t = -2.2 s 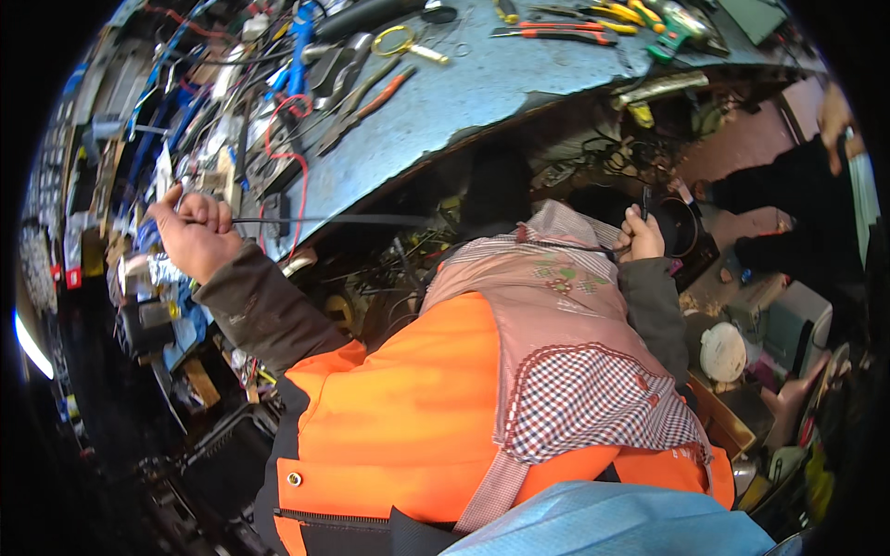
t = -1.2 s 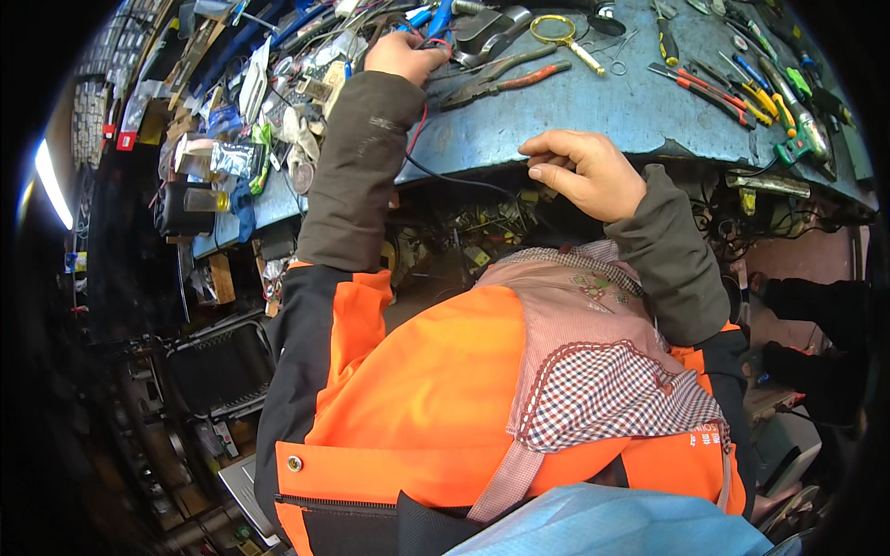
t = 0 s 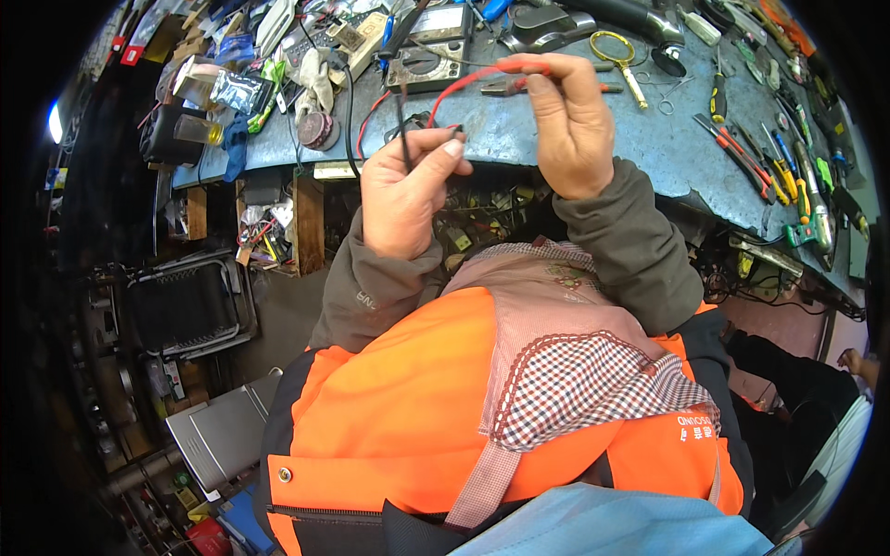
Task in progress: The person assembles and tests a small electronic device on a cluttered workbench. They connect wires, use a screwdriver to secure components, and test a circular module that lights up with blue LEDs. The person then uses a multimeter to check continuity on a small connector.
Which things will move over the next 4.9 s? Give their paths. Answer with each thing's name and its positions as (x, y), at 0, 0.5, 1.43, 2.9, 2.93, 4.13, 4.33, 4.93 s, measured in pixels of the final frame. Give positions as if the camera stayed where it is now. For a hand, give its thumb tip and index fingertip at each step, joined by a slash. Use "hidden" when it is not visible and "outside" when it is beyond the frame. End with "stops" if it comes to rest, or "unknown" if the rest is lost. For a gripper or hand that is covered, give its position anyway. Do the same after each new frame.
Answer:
black power cord with connector: (442, 135) (417, 137) (382, 70) (424, 41) (422, 43) (383, 170) (456, 187) (518, 218)
red and black multimeter probes: (526, 67) (613, 92) (636, 109) (610, 118) (610, 118) (597, 243) (596, 229) (570, 211)
left hand: (449, 145)/(455, 136) (429, 130)/(416, 112) (403, 75)/(394, 64) (426, 52)/(404, 53) (425, 52)/(403, 53) unknown
right hand: (527, 77)/(521, 65) (559, 93)/(582, 67) (608, 89)/(596, 88) (575, 104)/(570, 98) (574, 103)/(568, 97) (571, 249)/(564, 269) (569, 235)/(562, 250) (555, 158)/(532, 180)

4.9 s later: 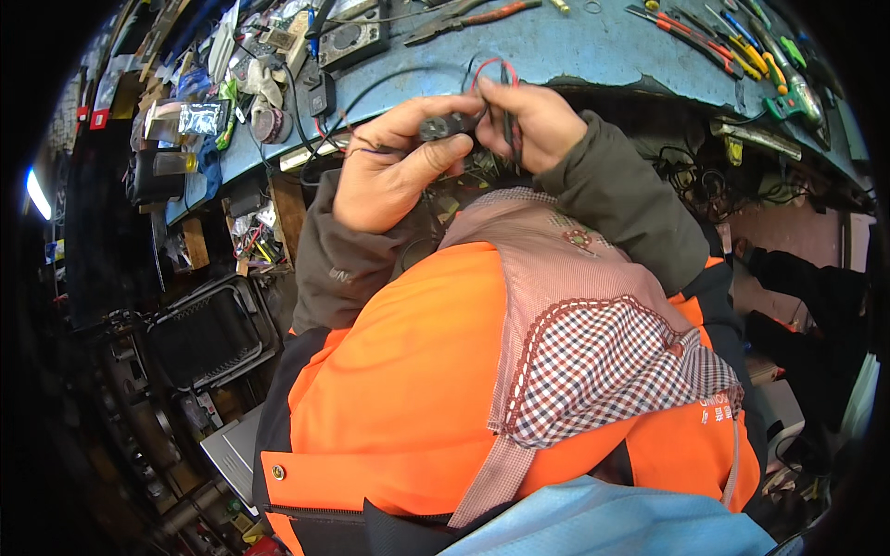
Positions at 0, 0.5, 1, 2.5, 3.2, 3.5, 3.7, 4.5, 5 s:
black power cord with connector: (441, 128) (443, 100) (468, 153) (473, 151) (460, 138) (458, 131) (457, 129) (468, 128) (471, 132)
red and black multimeter probes: (510, 118) (520, 97) (514, 101) (513, 117) (570, 51) (554, 27) (539, 75) (533, 96) (526, 104)
left hand: (464, 150)/(474, 116) (478, 118)/(479, 131) (489, 181)/(478, 192) (465, 146)/(473, 163) (477, 151)/(481, 122) (474, 147)/(470, 111) (474, 146)/(464, 111) (475, 145)/(467, 112) (470, 147)/(471, 114)
right hand: (487, 77)/(472, 106) (493, 98)/(488, 119) (478, 117)/(474, 125) (479, 129)/(476, 138) outside/(550, 13) (522, 1)/(512, 15) (533, 20)/(499, 62) (489, 98)/(484, 99) (481, 110)/(479, 107)

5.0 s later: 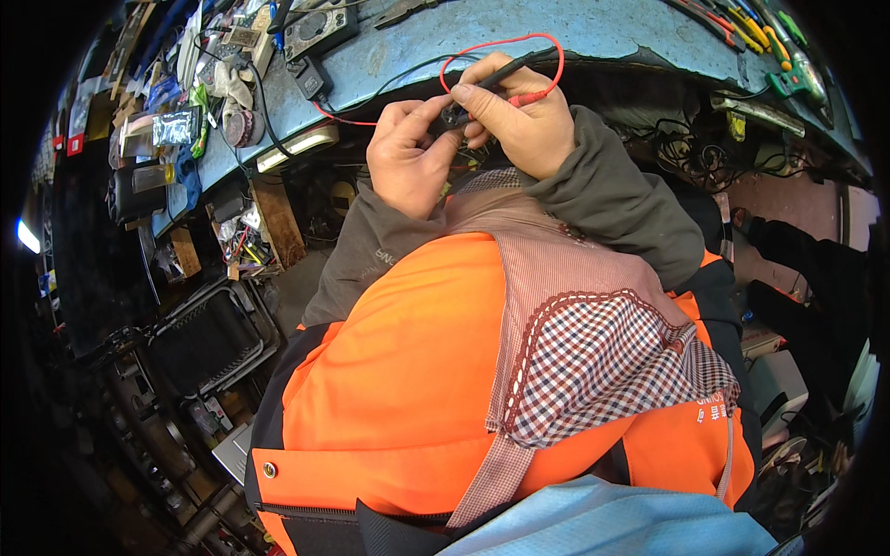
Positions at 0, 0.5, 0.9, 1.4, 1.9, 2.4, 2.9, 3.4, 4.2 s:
black power cord with connector: (452, 117) (455, 120) (454, 109) (449, 112) (441, 113) (448, 112) (453, 118) (462, 121) (474, 124)
red and black multimeter probes: (509, 83) (516, 92) (531, 67) (549, 66) (541, 77) (529, 85) (523, 91) (515, 83) (530, 83)
left hand: (452, 133)/(449, 98) (451, 134)/(452, 100) (459, 127)/(445, 95) (449, 120)/(444, 96) (449, 116)/(445, 94) (454, 120)/(448, 100) (452, 127)/(448, 103) (452, 138)/(454, 107) (465, 143)/(468, 110)
right hand: (460, 94)/(457, 91) (467, 95)/(465, 100) (495, 61)/(484, 71) (506, 68)/(493, 65) (488, 85)/(485, 81) (478, 91)/(462, 82) (473, 99)/(467, 94) (480, 83)/(472, 90) (489, 87)/(485, 97)

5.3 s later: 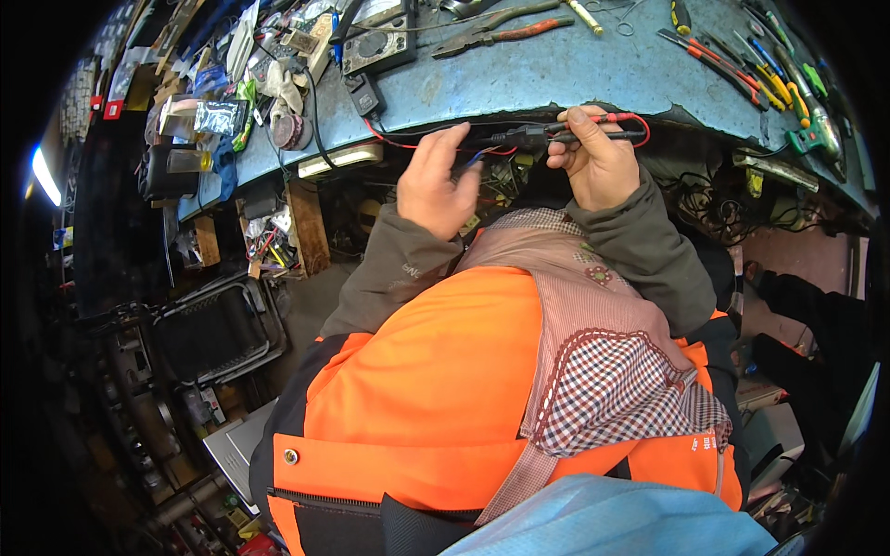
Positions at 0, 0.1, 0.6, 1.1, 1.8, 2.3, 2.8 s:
black power cord with connector: (517, 138) (517, 136) (516, 138) (527, 144) (473, 132) (489, 130) (492, 141)
red and black multimeter probes: (590, 128) (590, 128) (597, 128) (596, 124) (593, 121) (564, 127) (565, 130)
left hand: (476, 165)/(471, 131) (459, 165)/(455, 149) (512, 157)/(507, 122) (524, 160)/(522, 127) (507, 146)/(496, 141) (537, 150)/(541, 119) (540, 156)/(544, 127)
right hand: (579, 111)/(564, 116) (581, 110)/(565, 114) (568, 114)/(552, 114) (575, 108)/(556, 117) (578, 103)/(560, 113) (553, 116)/(539, 113) (552, 121)/(536, 116)

